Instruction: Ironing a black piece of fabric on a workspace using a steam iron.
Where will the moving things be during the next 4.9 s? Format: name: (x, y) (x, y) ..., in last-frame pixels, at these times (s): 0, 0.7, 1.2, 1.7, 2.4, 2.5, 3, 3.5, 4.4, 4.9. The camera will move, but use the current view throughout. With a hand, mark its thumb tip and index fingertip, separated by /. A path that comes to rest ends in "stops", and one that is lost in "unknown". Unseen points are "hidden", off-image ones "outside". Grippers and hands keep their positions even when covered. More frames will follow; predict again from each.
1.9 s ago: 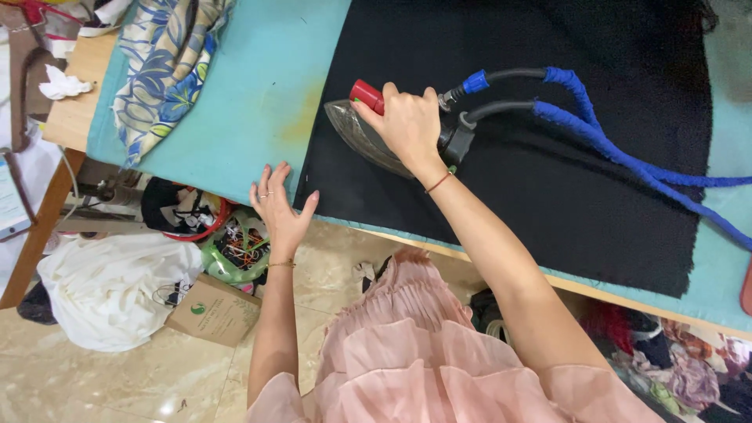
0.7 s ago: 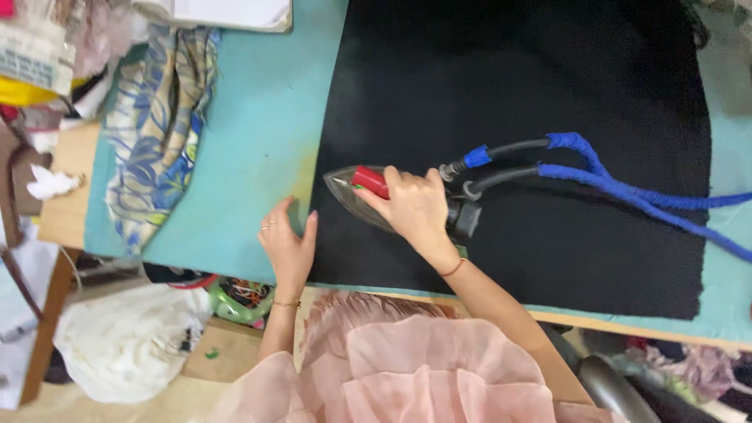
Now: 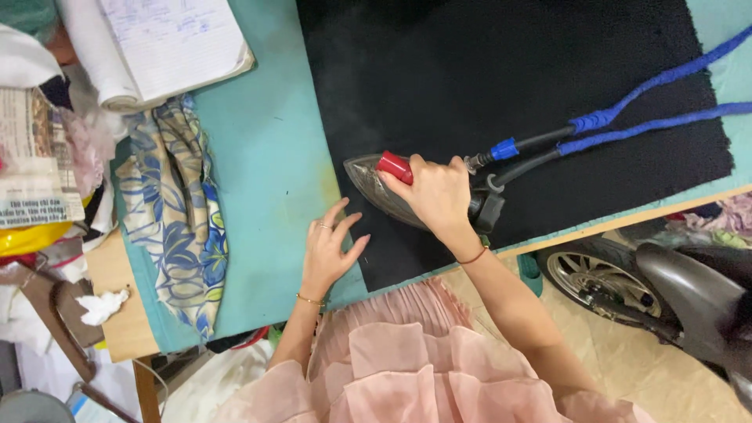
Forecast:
steam iron with red handle: (419, 194) (406, 140) (407, 146) (415, 192) (393, 121) (393, 111) (394, 100) (394, 100) (399, 123) (403, 154)
right hand: (382, 172)/(416, 176) (367, 110)/(407, 122) (369, 119)/(408, 129) (379, 176)/(414, 179) (355, 93)/(394, 104) (353, 81)/(393, 92) (354, 65)/(395, 76) (354, 63)/(396, 75) (361, 94)/(401, 102) (364, 132)/(403, 140)

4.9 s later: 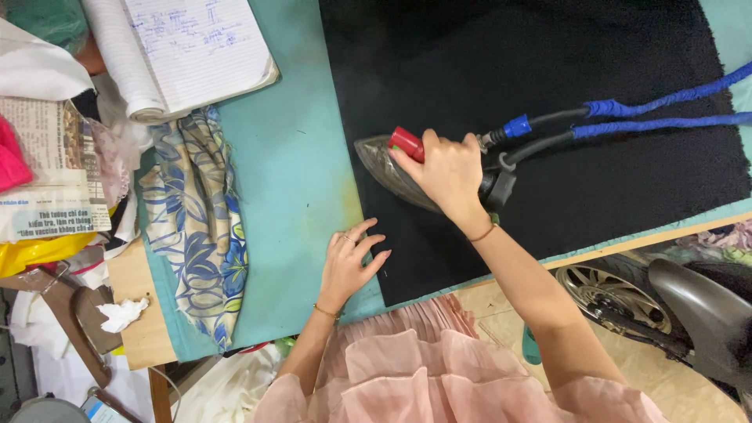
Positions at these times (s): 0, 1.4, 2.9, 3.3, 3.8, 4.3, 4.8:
steam iron with red handle: (430, 173) (428, 100) (508, 152) (520, 97) (513, 53) (506, 54) (538, 123)
left hand: (387, 254)/(380, 240) (387, 253)/(380, 240) (459, 245)/(444, 216) (506, 224)/(483, 194) (525, 213)/(498, 185) (531, 216)/(508, 187) (546, 221)/(532, 194)
right hand: (391, 150)/(430, 159) (388, 60)/(427, 70) (473, 132)/(510, 130) (481, 79)/(518, 74) (473, 28)/(506, 23) (467, 33)/(496, 24) (497, 124)/(533, 105)

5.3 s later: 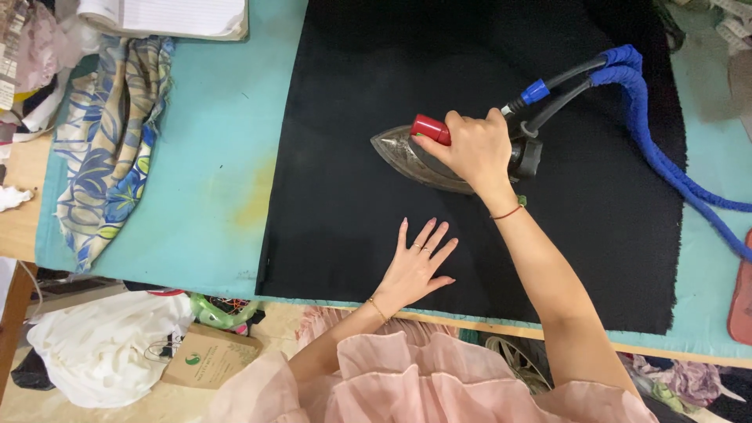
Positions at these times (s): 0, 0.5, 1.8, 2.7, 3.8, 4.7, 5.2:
steam iron with red handle: (454, 154) (454, 125) (456, 64) (425, 165) (450, 76) (458, 63) (455, 120)
left hand: (451, 281)/(454, 239) (438, 245)/(421, 204) (441, 265)/(428, 220) (438, 263)/(430, 239) (437, 262)/(432, 239) (446, 278)/(440, 236) (440, 319)/(450, 268)
right hand: (412, 138)/(454, 137) (415, 102)/(457, 105) (421, 24)/(458, 31) (382, 148)/(426, 151) (412, 38)/(450, 46) (423, 20)/(459, 31) (420, 86)/(460, 94)

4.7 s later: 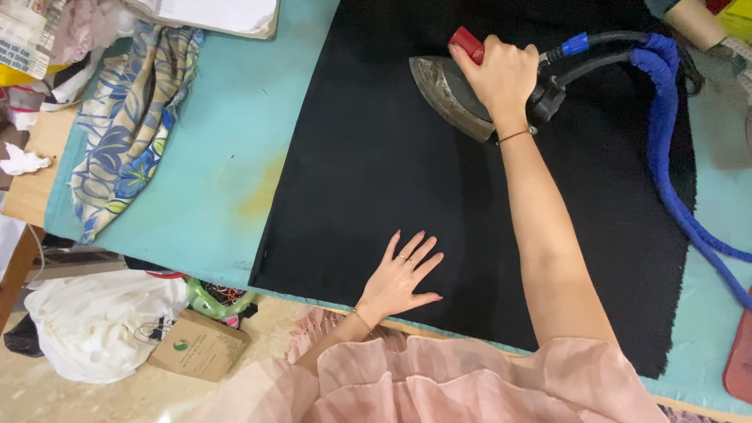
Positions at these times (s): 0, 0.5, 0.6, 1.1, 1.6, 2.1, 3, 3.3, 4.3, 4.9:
steam iron with red handle: (482, 90) (470, 145) (466, 159) (461, 241) (501, 255) (547, 193) (553, 156) (554, 155) (519, 189) (509, 167)
left hand: (439, 298)/(439, 256) (427, 337)/(445, 289) (422, 346)/(442, 298) (404, 345)/(425, 322) (415, 345)/(427, 322) (471, 333)/(484, 298) (496, 327)/(500, 287) stops
right hand: (453, 46)/(487, 60) (441, 108)/(479, 121) (436, 123)/(475, 135) (437, 208)/(470, 225) (487, 215)/(516, 242) (531, 150)/(561, 170) (529, 113)/(562, 130) (530, 111)/(564, 129) (486, 157)/(525, 165) (474, 136)/(513, 143)

